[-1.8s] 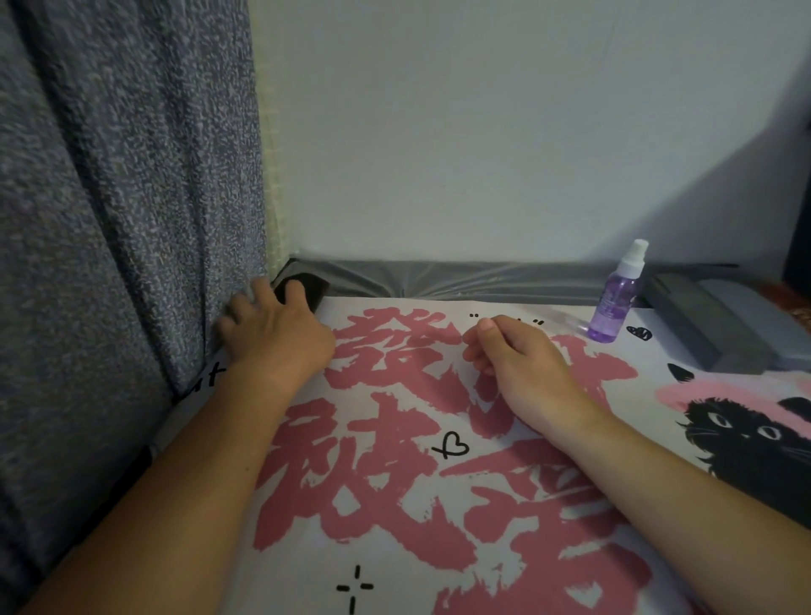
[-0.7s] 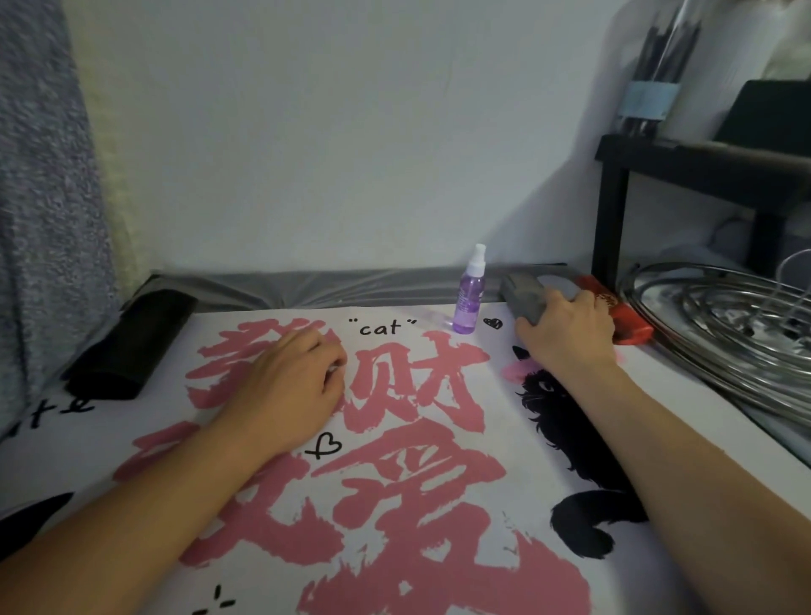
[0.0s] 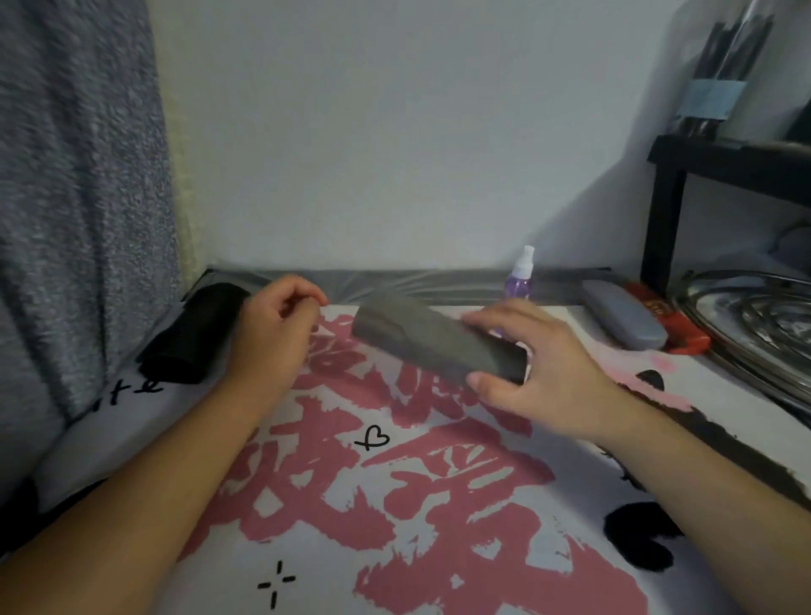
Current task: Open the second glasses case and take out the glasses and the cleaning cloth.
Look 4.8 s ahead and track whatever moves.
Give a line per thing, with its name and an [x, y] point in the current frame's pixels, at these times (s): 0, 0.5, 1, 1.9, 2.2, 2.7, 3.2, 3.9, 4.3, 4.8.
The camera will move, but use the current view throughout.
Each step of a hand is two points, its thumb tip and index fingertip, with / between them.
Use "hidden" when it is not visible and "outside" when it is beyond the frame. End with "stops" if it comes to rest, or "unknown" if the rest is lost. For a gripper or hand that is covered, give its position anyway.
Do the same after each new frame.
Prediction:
gray rectangular glasses case: [438, 340] [397, 391] [401, 389] [402, 389] [400, 391] [400, 391] [400, 391] [400, 391] [394, 392] [392, 395]
clear-framed glasses: hidden hidden [398, 377] [401, 376] [407, 327] [396, 345] [398, 345] [643, 433] [669, 425] [669, 425]
left hand: [316, 299]/[331, 303] [362, 419]/[383, 356] [361, 426]/[378, 320] [357, 412]/[375, 327] [345, 307]/[363, 313] [361, 347]/[377, 335] [333, 288]/[344, 287] [414, 354]/[433, 342] [371, 396]/[383, 356] [372, 396]/[382, 348]
right hand: [467, 372]/[463, 316] [431, 399]/[415, 368] [459, 333]/[454, 328] [454, 379]/[451, 375] [472, 325]/[469, 326] [455, 345]/[436, 345] [442, 347]/[446, 340] [582, 350]/[583, 359] [530, 326]/[530, 325] [449, 382]/[436, 381]

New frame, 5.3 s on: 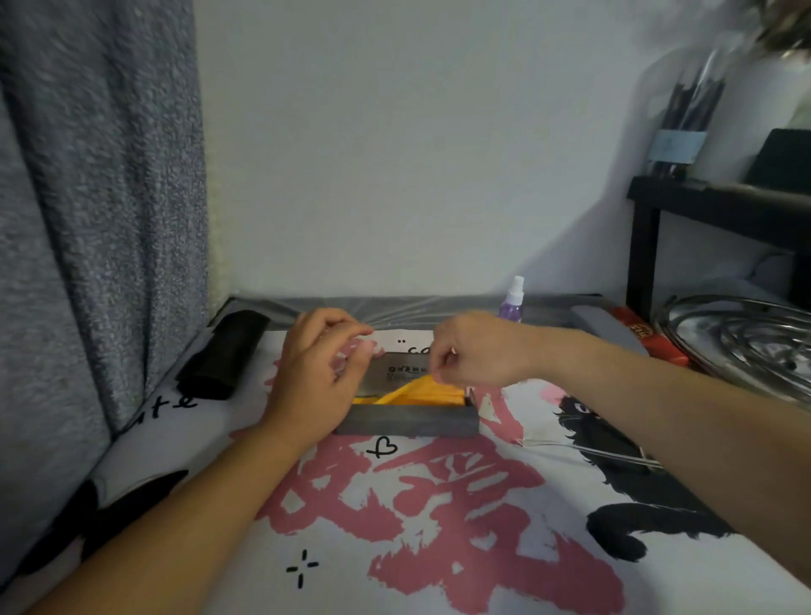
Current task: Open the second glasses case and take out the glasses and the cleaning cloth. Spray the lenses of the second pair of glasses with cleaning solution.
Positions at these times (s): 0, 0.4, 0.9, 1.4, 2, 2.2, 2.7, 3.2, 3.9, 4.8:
clear-framed glasses: [634, 457] [634, 457] [634, 457] [634, 457] [687, 428] [624, 518] [461, 524] [423, 477] [438, 530] outside
yellow cleaning cloth: [421, 393] [492, 387] [499, 450] [389, 403] [392, 434] stops
purple spray bottle: [511, 308] [511, 308] [511, 308] [511, 308] [511, 308] [511, 308] [511, 308] [510, 321] outside outside
left hand: [362, 338]/[365, 332] [497, 386]/[459, 296] [424, 375]/[420, 387] [344, 461]/[367, 449] [361, 538]/[401, 526] [460, 568]/[465, 531] [365, 534]/[382, 536] [348, 486]/[360, 471] [327, 536]/[340, 520] outside
right hand: [442, 374]/[442, 385] [490, 315]/[510, 344] [527, 316]/[546, 349] [442, 427]/[443, 443] [663, 443]/[662, 442] [669, 421]/[648, 451] [543, 400]/[517, 421] [512, 291]/[505, 298] [624, 572]/[599, 578] outside

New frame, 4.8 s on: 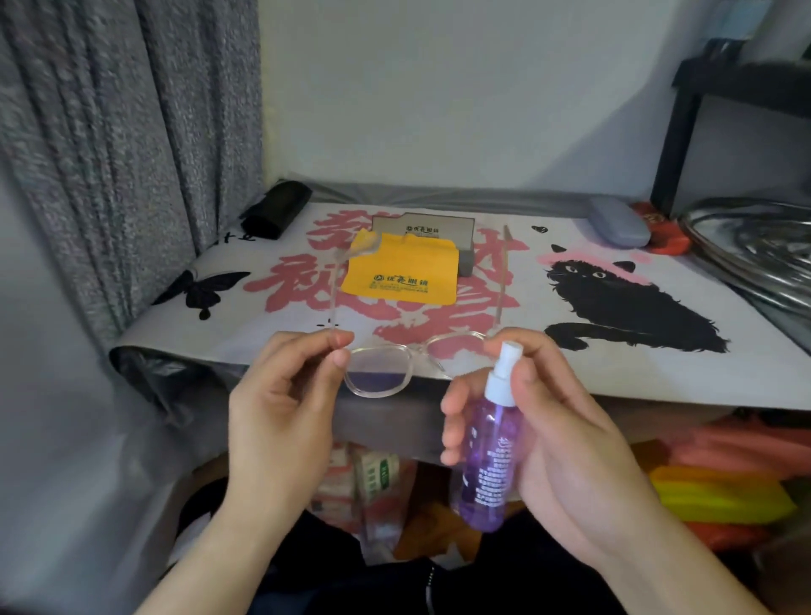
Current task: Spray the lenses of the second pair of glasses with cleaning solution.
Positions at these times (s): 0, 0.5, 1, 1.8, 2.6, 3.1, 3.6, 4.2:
clear-framed glasses: [418, 349] [409, 341] [446, 358] [448, 362] [441, 354] [440, 352] [445, 354] [454, 360]
purple spray bottle: [490, 444] [487, 480] [504, 496] [547, 444] [561, 436] [534, 455] [504, 477] [559, 434]
left hand: [340, 350]/[352, 335] [338, 377]/[347, 366] [405, 413]/[398, 416] [391, 415]/[402, 401] [353, 358]/[362, 354] [378, 394]/[386, 382] [380, 396]/[391, 384] [386, 399]/[398, 386]
right hand: [510, 357]/[485, 365] [487, 397]/[439, 433] [485, 402]/[470, 503] [541, 353]/[521, 440] [566, 358]/[537, 436] [498, 416]/[502, 484] [506, 411]/[512, 479] [576, 361]/[535, 429]

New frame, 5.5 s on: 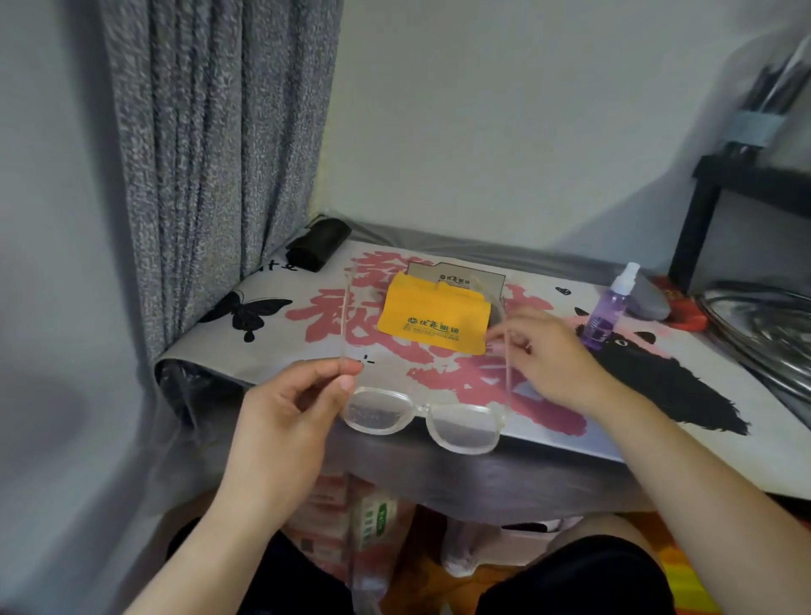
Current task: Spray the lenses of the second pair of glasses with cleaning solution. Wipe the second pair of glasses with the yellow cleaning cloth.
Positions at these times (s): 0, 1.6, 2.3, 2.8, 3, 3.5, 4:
clear-framed glasses: [422, 411] [459, 499] [464, 535] [466, 551] [467, 558] [482, 564] [480, 601]
yellow cleaning cloth: [435, 313] [459, 410] [409, 523] [407, 531] [412, 556] [428, 546] [434, 595]
left hand: [345, 376]/[361, 365] [392, 414]/[405, 390] [412, 434]/[422, 417] [411, 436]/[420, 411] [419, 451]/[424, 429] [410, 453]/[425, 432] [437, 455]/[447, 445]
right hand: [494, 347]/[485, 339] [449, 336]/[462, 376] [421, 531]/[387, 491] [446, 387]/[429, 385] [396, 526]/[381, 497] [412, 481]/[386, 480] [453, 570]/[423, 543]

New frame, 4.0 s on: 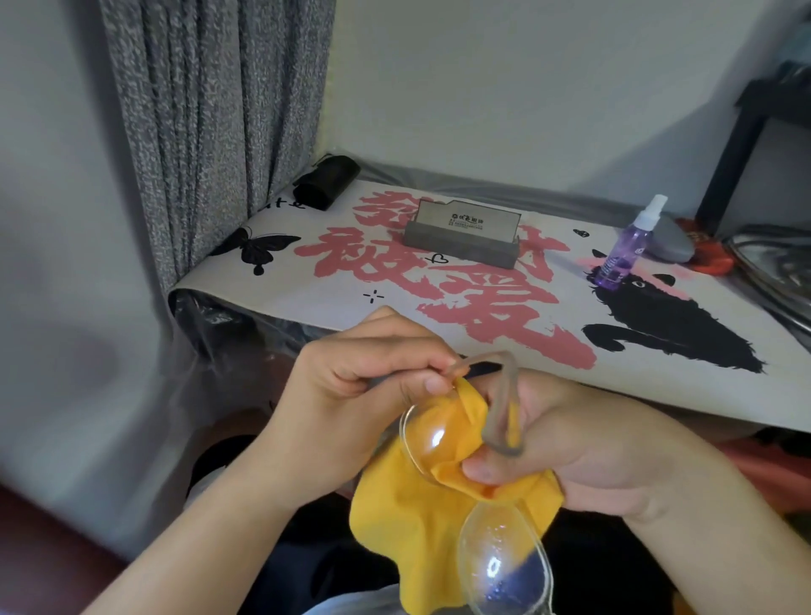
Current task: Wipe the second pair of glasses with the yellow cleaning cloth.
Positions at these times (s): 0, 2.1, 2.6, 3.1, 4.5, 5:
clear-framed glasses: [483, 497] [486, 466] [486, 460] [486, 455] [478, 483] [469, 479]
yellow cleaning cloth: [440, 492] [464, 425] [462, 422] [460, 420] [426, 451] [421, 458]
left hand: [445, 368]/[456, 362] [436, 355]/[447, 340] unknown
right hand: [458, 472]/[430, 446] [457, 402]/[438, 383] unknown

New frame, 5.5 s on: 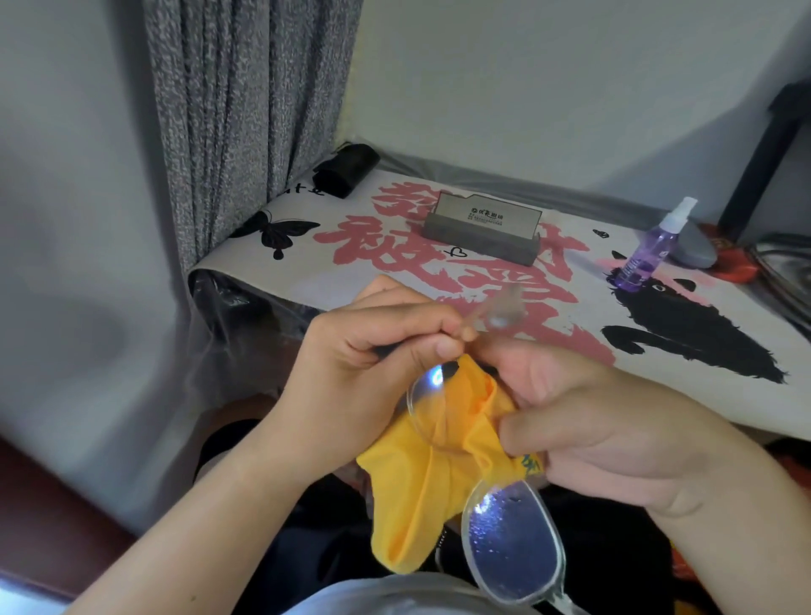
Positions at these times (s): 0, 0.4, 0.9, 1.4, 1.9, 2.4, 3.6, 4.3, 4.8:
clear-framed glasses: [488, 468] [513, 433] [514, 473] [473, 471] [473, 477] [502, 464] [483, 365] [454, 369] [442, 371]
yellow cleaning cloth: [440, 457] [468, 404] [459, 446] [427, 442] [430, 466] [443, 423] [537, 312] [461, 421] [462, 421]
left hand: [461, 333]/[474, 325] [459, 339]/[471, 324] [477, 364]/[493, 341] [449, 336]/[458, 326] [461, 343]/[474, 340] [467, 351]/[477, 341] [376, 304]/[393, 304] [378, 292]/[394, 290] [373, 276]/[385, 279]
right hand: [507, 467]/[435, 390] [477, 398]/[453, 379] [455, 420]/[422, 346] [420, 416]/[403, 338] [475, 461]/[414, 385] [438, 408]/[429, 317] [534, 282]/[539, 248] [455, 453]/[450, 433] [456, 412]/[439, 430]

